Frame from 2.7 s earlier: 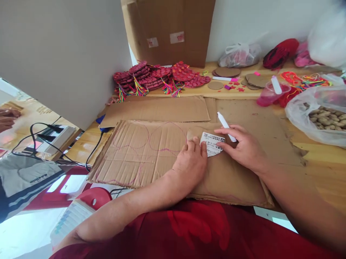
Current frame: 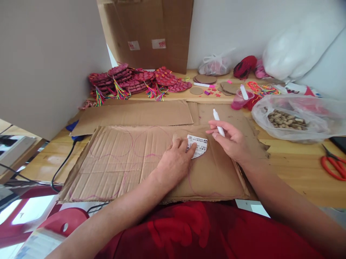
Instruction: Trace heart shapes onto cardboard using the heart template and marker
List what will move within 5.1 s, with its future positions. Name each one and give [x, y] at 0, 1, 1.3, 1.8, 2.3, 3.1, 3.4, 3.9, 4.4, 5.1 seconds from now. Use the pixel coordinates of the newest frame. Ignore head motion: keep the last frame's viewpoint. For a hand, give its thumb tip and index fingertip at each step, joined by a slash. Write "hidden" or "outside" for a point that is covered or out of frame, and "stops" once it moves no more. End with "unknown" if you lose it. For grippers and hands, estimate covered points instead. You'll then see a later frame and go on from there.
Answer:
white marker pen: [218, 123] [177, 124] [169, 130] [167, 136] [166, 130] [169, 125] [167, 131] [170, 123] [170, 123] [179, 118]
left hand: [185, 155]/[194, 144] [195, 153]/[197, 142] [195, 153]/[198, 142] [191, 155]/[196, 146] [191, 153]/[195, 142] [194, 152]/[195, 142] [191, 152]/[194, 145] [195, 151]/[195, 142] [196, 152]/[196, 143] [196, 155]/[197, 142]
right hand: [212, 133]/[208, 124] [172, 123]/[173, 129] [165, 131]/[169, 134] [162, 139]/[169, 142] [162, 133]/[167, 135] [165, 128]/[169, 130] [164, 133]/[168, 136] [167, 124]/[170, 127] [168, 122]/[172, 125] [175, 118]/[179, 121]

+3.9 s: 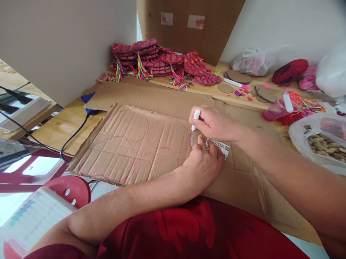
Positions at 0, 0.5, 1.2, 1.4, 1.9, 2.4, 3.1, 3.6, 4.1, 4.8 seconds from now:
white marker pen: [195, 119] [195, 119] [207, 116] [207, 116] [215, 118] [215, 116] [215, 117] [222, 121] [224, 124] [227, 124]
left hand: [214, 157]/[215, 146] [215, 158]/[216, 147] [213, 160]/[217, 147] [213, 160]/[217, 147] [212, 160]/[216, 148] [210, 159]/[216, 147] [209, 157]/[217, 147] [206, 157]/[215, 148] stops
right hand: [191, 120]/[195, 124] [193, 118]/[196, 122] [202, 115]/[204, 119] [202, 115]/[204, 119] [209, 116]/[211, 119] [209, 115]/[211, 119] [211, 114]/[211, 119] [218, 119]/[217, 123] [219, 121]/[219, 125] [223, 122]/[224, 127]

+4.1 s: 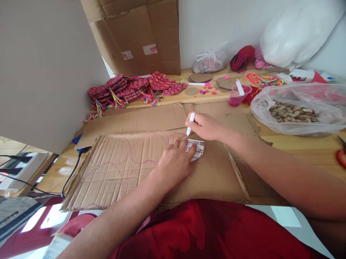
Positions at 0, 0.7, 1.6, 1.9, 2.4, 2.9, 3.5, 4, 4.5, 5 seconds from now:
white marker pen: [191, 124] [192, 124] [197, 123] [201, 123] [206, 125] [208, 127] [211, 129] [204, 126] [212, 140] [212, 135]
left hand: [185, 156]/[192, 147] [186, 155]/[194, 146] [186, 156]/[193, 147] [186, 154]/[194, 145] [187, 153]/[196, 143] [188, 153]/[196, 142] [191, 152]/[199, 143] stops
right hand: [186, 123]/[187, 126] [188, 123]/[191, 126] [193, 122]/[195, 125] [196, 122]/[197, 126] [203, 124]/[204, 128] [204, 126]/[205, 130] [208, 128]/[210, 133] [202, 125]/[202, 129] [209, 138]/[210, 143] [209, 134]/[211, 138]

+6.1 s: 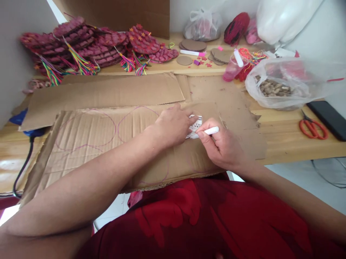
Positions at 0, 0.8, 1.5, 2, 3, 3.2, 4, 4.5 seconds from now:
white marker pen: [207, 132] [216, 126] [205, 135] [197, 137] [198, 137] [199, 136] [209, 132] [219, 123]
left hand: [191, 129]/[196, 120] [190, 129]/[197, 119] [188, 127]/[194, 123] [185, 126]/[190, 128] [185, 126]/[184, 125] [185, 130]/[184, 127] [183, 130]/[189, 127] [183, 130]/[192, 126]
right hand: [201, 133]/[199, 137] [210, 123]/[210, 127] [198, 134]/[198, 138] [190, 138]/[190, 140] [193, 137]/[193, 141] [192, 136]/[193, 141] [202, 133]/[201, 137] [214, 122]/[213, 125]

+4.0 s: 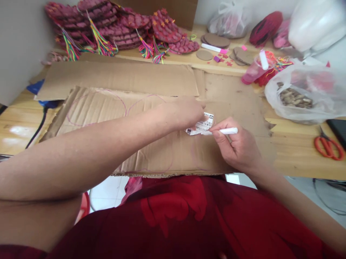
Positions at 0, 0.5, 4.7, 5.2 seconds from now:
white marker pen: [222, 132] [233, 124] [198, 131] [197, 130]
left hand: [193, 126]/[198, 124] [193, 126]/[202, 123] [184, 123]/[188, 122] [192, 125]/[191, 124]
right hand: [214, 131]/[212, 135] [228, 122]/[225, 125] [190, 132]/[192, 135] [190, 133]/[192, 136]

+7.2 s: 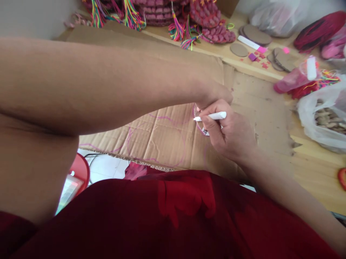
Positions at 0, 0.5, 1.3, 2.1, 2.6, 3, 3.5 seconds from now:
white marker pen: [210, 117] [221, 129] [238, 130] [230, 137] [226, 145] [255, 141] [279, 95]
right hand: [204, 117]/[203, 121] [214, 128]/[213, 132] [231, 130]/[229, 135] [225, 137]/[221, 139] [221, 147]/[218, 146] [242, 140]/[238, 139] [273, 94]/[265, 91]

